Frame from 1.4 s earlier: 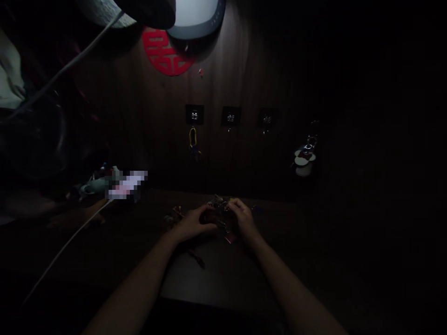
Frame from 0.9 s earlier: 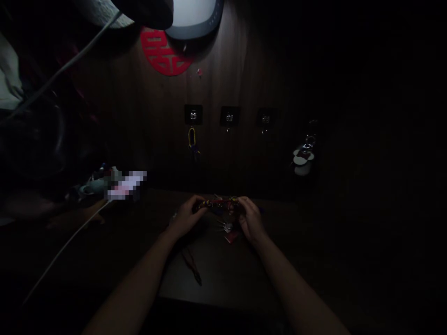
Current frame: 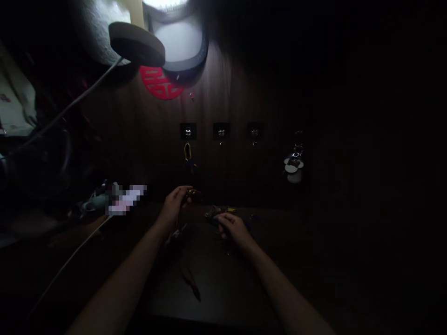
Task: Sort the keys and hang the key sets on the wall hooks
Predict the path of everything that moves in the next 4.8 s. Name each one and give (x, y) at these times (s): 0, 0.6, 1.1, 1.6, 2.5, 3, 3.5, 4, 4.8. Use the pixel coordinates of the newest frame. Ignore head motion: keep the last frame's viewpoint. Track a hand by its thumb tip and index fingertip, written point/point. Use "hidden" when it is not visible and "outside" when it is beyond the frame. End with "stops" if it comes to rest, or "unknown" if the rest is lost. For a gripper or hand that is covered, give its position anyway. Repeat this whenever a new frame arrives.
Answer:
keys with orange braided cord: (191, 195) (194, 146) (183, 150) (184, 160) stops
key with brown lanyard: (189, 277) (189, 277) (189, 277) (189, 277) (189, 277) (185, 266) (197, 242) (197, 242) (200, 238)
left hand: (188, 188)/(192, 188) (191, 137)/(192, 140) (177, 138)/(180, 143) (179, 162)/(183, 167) (177, 214)/(178, 213) (184, 230)/(184, 236) (190, 229)/(194, 217) (182, 227)/(188, 213) (179, 219)/(181, 214)
right hand: (218, 217)/(216, 221) (218, 218)/(216, 220) (217, 219)/(215, 221) (216, 219)/(214, 221) (216, 221)/(214, 222) (216, 221)/(215, 223) (217, 220)/(216, 222) (217, 222)/(215, 224) (214, 236)/(213, 236)

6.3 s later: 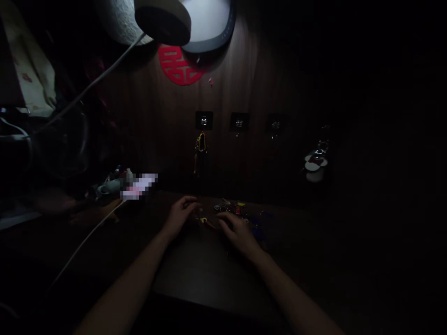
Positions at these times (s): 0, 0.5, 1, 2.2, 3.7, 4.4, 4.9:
small dark key set: hidden (209, 219) (211, 216) (198, 156) (202, 151) hidden hidden
silver keys with red loop: (191, 221) (191, 221) (191, 221) (191, 221) (191, 221) (191, 221) (183, 216)
left hand: (197, 203)/(197, 201) (209, 210)/(205, 206) (211, 211)/(211, 211) (198, 154)/(198, 150) (200, 162)/(198, 157) (180, 200)/(178, 195) (182, 216)/(188, 210)
right hand: (220, 221)/(215, 217) (212, 227)/(213, 216) (213, 223)/(214, 217) (221, 220)/(215, 218) (223, 221)/(217, 218) stops

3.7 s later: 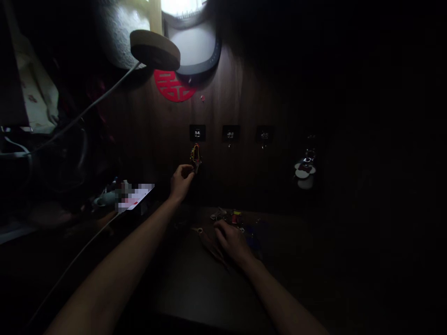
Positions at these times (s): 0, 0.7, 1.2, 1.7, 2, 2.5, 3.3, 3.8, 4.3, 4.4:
silver keys with red loop: hidden (180, 225) (179, 227) (184, 224) (186, 223) (201, 226) (211, 236) (208, 238) (204, 228) (200, 225)
left hand: (194, 173)/(192, 168) (175, 211)/(173, 206) (177, 227)/(183, 220) (186, 220)/(186, 221) (189, 214)/(188, 217) (202, 218)/(200, 221) (209, 229)/(213, 227) (209, 227)/(212, 234) (204, 223)/(206, 225) (202, 219)/(204, 221)
right hand: (218, 230)/(212, 228) (217, 232)/(212, 231) (218, 233)/(213, 231) (217, 233)/(211, 231) (216, 232)/(210, 230) (206, 236)/(204, 231) (219, 219)/(218, 219) (218, 219)/(219, 222) stops

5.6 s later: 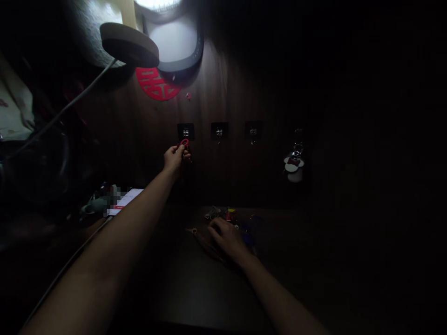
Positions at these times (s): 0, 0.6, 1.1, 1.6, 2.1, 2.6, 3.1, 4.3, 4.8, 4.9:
key with brown lanyard: (207, 247) (207, 247) (207, 247) (207, 247) (212, 253) (213, 251) (205, 237) (208, 231) (205, 228) (203, 226)
left hand: (184, 145)/(184, 148) (185, 163)/(185, 165) (183, 193)/(182, 192) (189, 213)/(189, 211) (204, 239)/(208, 235) (207, 248)/(210, 243) (201, 230)/(204, 235) (207, 227)/(207, 220) (206, 222)/(207, 220) (202, 214)/(205, 217)
right hand: (210, 227)/(208, 230) (210, 228)/(208, 231) (211, 228)/(209, 231) (212, 227)/(210, 229) (227, 217)/(225, 219) (232, 215)/(232, 219) (211, 233)/(211, 228) (212, 221)/(215, 227) (211, 223)/(211, 224) (212, 222)/(210, 220)

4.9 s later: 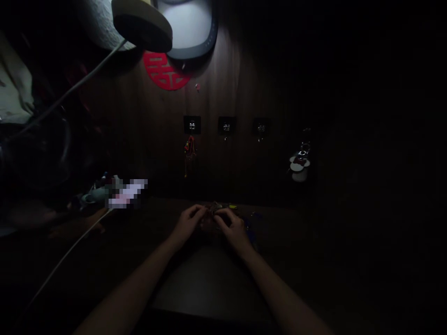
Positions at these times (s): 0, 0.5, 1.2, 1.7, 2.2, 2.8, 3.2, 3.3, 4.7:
key with brown lanyard: (208, 221) (197, 167) (193, 145) hidden hidden hidden hidden hidden hidden
keys on a dark ring: hidden hidden hidden hidden (217, 207) (208, 168) (194, 136) (194, 137) (195, 149)
left hand: (207, 209)/(208, 211) (204, 164)/(200, 163) (191, 131)/(191, 137) (205, 202)/(205, 202) (215, 201)/(214, 202) (208, 161)/(208, 161) (192, 129)/(193, 130) (191, 130)/(191, 130) (186, 135)/(184, 137)
right hand: (216, 217)/(214, 215) (219, 216)/(215, 212) (221, 215)/(216, 211) (229, 209)/(225, 207) (235, 209)/(228, 206) (233, 210)/(227, 207) stops

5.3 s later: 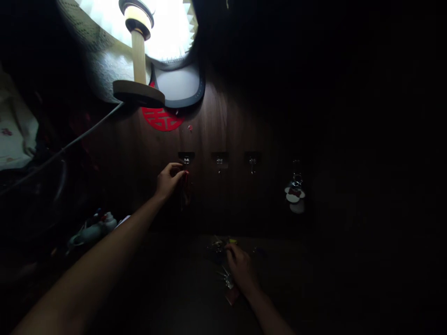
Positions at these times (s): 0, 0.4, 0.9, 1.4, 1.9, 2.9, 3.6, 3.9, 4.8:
key bunch with red tag: (230, 288) (230, 288) (230, 288) (230, 288) (230, 288) (221, 288) stops
blue-headed key bunch: hidden hidden hidden hidden (214, 258) (212, 269) (243, 291) stops
blue key fob: (259, 251) (259, 251) (259, 251) (259, 251) (259, 251) (259, 251) (258, 255) (255, 256) (250, 183)
left hand: (184, 172)/(182, 167) (181, 180)/(179, 178) (188, 203)/(187, 195) (183, 237)/(184, 233) (194, 269)/(200, 266) (205, 278)/(211, 264) (192, 261)/(192, 265) stops
right hand: (230, 252)/(222, 249) (230, 252)/(223, 250) (229, 252)/(221, 251) (230, 251)/(223, 249) (243, 251)/(235, 246) (220, 264)/(216, 265) (258, 255)/(254, 254) (253, 243)/(251, 245) (252, 175)/(251, 178)

